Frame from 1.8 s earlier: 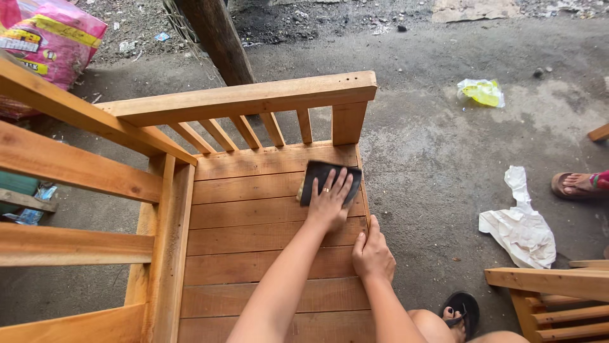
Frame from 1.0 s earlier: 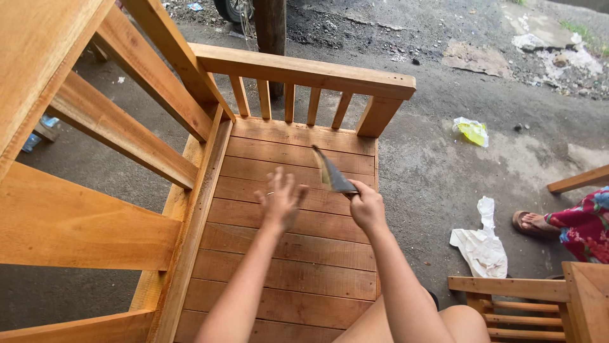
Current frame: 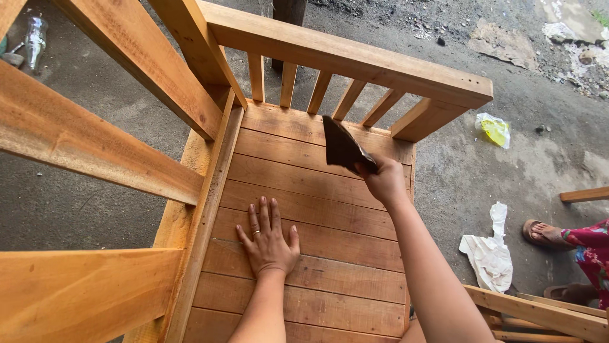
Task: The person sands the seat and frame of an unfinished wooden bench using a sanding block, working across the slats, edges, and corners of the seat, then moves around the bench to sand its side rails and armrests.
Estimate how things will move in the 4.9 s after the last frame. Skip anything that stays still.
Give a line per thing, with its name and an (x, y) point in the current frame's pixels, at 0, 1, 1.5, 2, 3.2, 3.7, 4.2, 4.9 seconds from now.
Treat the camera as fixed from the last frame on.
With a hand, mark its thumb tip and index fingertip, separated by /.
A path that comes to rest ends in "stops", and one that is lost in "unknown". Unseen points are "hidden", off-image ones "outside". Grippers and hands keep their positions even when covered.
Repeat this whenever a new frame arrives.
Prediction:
black folded sandpaper sheet: (344, 148) (353, 178) (350, 171) (353, 172) (337, 167) (351, 172) (357, 190) (380, 166)
right hand: (357, 165)/(360, 160) (364, 181)/(361, 165) (344, 173)/(344, 161) (344, 175)/(336, 168) (319, 173)/(303, 140) (314, 182)/(313, 163) (327, 175)/(333, 173) (327, 165)/(333, 175)

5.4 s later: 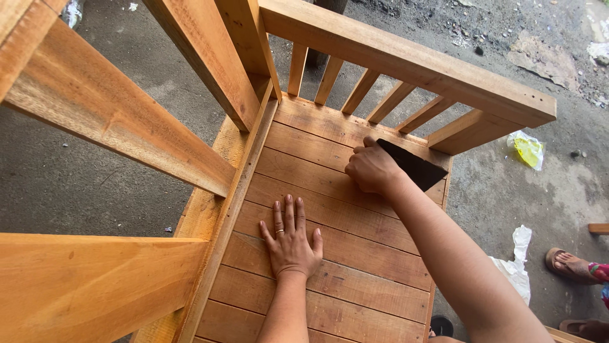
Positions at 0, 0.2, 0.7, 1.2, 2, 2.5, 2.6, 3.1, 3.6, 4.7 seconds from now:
black folded sandpaper sheet: (411, 167) (394, 162) (403, 164) (392, 162) (437, 175) (425, 192) (409, 190) (368, 195) (365, 172) (363, 152)
left hand: (315, 231)/(297, 198) (315, 230)/(297, 197) (313, 230)/(295, 196) (311, 229)/(294, 196) (311, 228)/(293, 196) (311, 228)/(293, 195) (310, 227)/(292, 194) (304, 227)/(294, 195) (374, 202)/(364, 157) (398, 181)/(378, 129)
right hand: (360, 171)/(362, 180) (343, 161)/(348, 173) (351, 165)/(357, 173) (341, 162)/(348, 174) (379, 179)/(385, 188) (413, 160)/(417, 156) (410, 155)/(415, 150) (422, 220)/(431, 222) (417, 219)/(418, 227) (419, 221)/(420, 228)

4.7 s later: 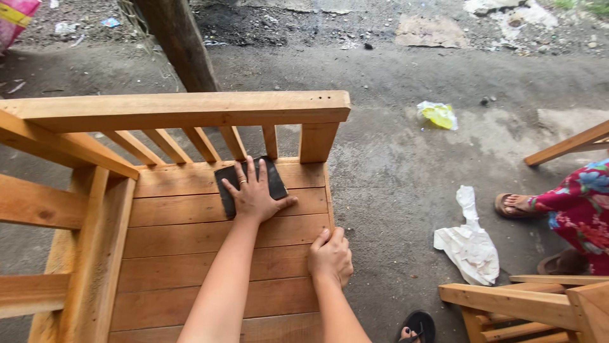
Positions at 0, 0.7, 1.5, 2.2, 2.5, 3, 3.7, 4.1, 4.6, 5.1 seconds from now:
black folded sandpaper sheet: (251, 186) (247, 176) (211, 175) (213, 179) (243, 169) (251, 176) (270, 200) (282, 178) (290, 176) (302, 189)
left hand: (297, 200)/(260, 159) (272, 193)/(249, 159) (174, 167)/(201, 154) (220, 195)/(213, 165) (268, 176)/(260, 158) (274, 183)/(265, 161) (292, 208)/(288, 182) (305, 190)/(294, 164) (307, 189)/(312, 170) (312, 208)/(320, 187)

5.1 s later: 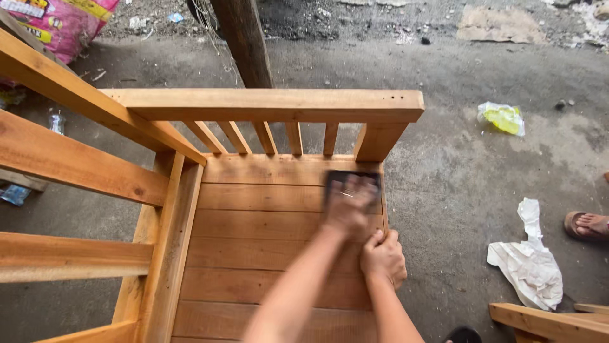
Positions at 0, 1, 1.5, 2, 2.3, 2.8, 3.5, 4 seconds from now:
black folded sandpaper sheet: (352, 191) (223, 192) (302, 204) (231, 205) (239, 222) (237, 209) (239, 233) (239, 190)
left hand: (362, 212)/(371, 191) (254, 196)/(250, 175) (322, 220)/(321, 197) (251, 211)/(246, 192) (257, 231)/(258, 209) (255, 220)/(255, 198) (257, 249)/(256, 221) (261, 200)/(256, 176)
right hand: (379, 232)/(387, 239) (368, 227)/(389, 207) stops

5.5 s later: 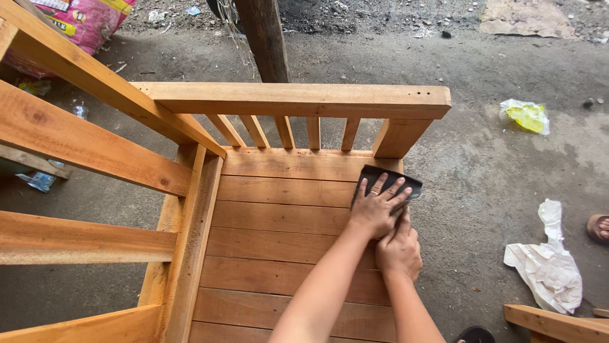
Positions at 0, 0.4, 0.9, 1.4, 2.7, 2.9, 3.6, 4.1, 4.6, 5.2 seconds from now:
black folded sandpaper sheet: (386, 189) (248, 167) (373, 179) (349, 180) (275, 201) (356, 193) (285, 201) (339, 200) (333, 214) (240, 206)
left hand: (402, 212)/(408, 190) (268, 179)/(267, 157) (374, 206)/(394, 180) (361, 197)/(369, 172) (295, 220)/(287, 195) (376, 212)/(374, 185) (306, 219)/(297, 191) (354, 219)/(352, 194) (354, 235)/(348, 204) (266, 218)/(254, 196)

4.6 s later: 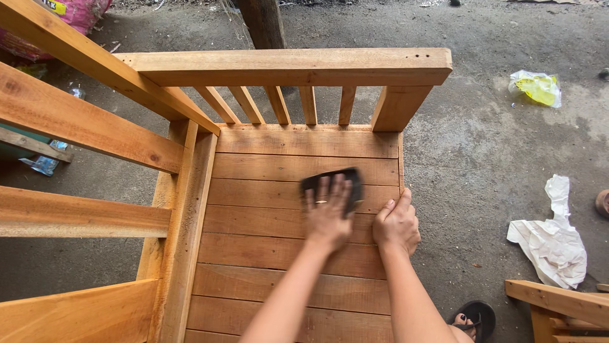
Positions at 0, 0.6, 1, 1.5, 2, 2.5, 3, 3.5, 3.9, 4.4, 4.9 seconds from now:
black folded sandpaper sheet: (332, 191) (238, 184) (384, 202) (291, 250) (290, 206) (251, 214) (266, 179) (254, 140) (246, 142) (236, 213) (246, 137)
left hand: (353, 211)/(348, 180) (265, 196)/(253, 173) (402, 224)/(397, 196) (309, 273)/(304, 243) (311, 221)/(301, 195) (263, 227)/(259, 208) (256, 232)/(241, 207) (261, 244)/(243, 215) (262, 247)/(245, 217) (268, 254)/(257, 228) (264, 252)/(246, 220)
right hand: (391, 201)/(409, 189) (390, 200)/(405, 190) (436, 213)/(431, 208) (422, 208)/(415, 200) (438, 210)/(432, 199) (257, 268)/(273, 198) (258, 187)/(243, 163) (241, 177)/(223, 162) (237, 184)/(219, 176) (243, 222)/(227, 227) (242, 169)/(232, 165)

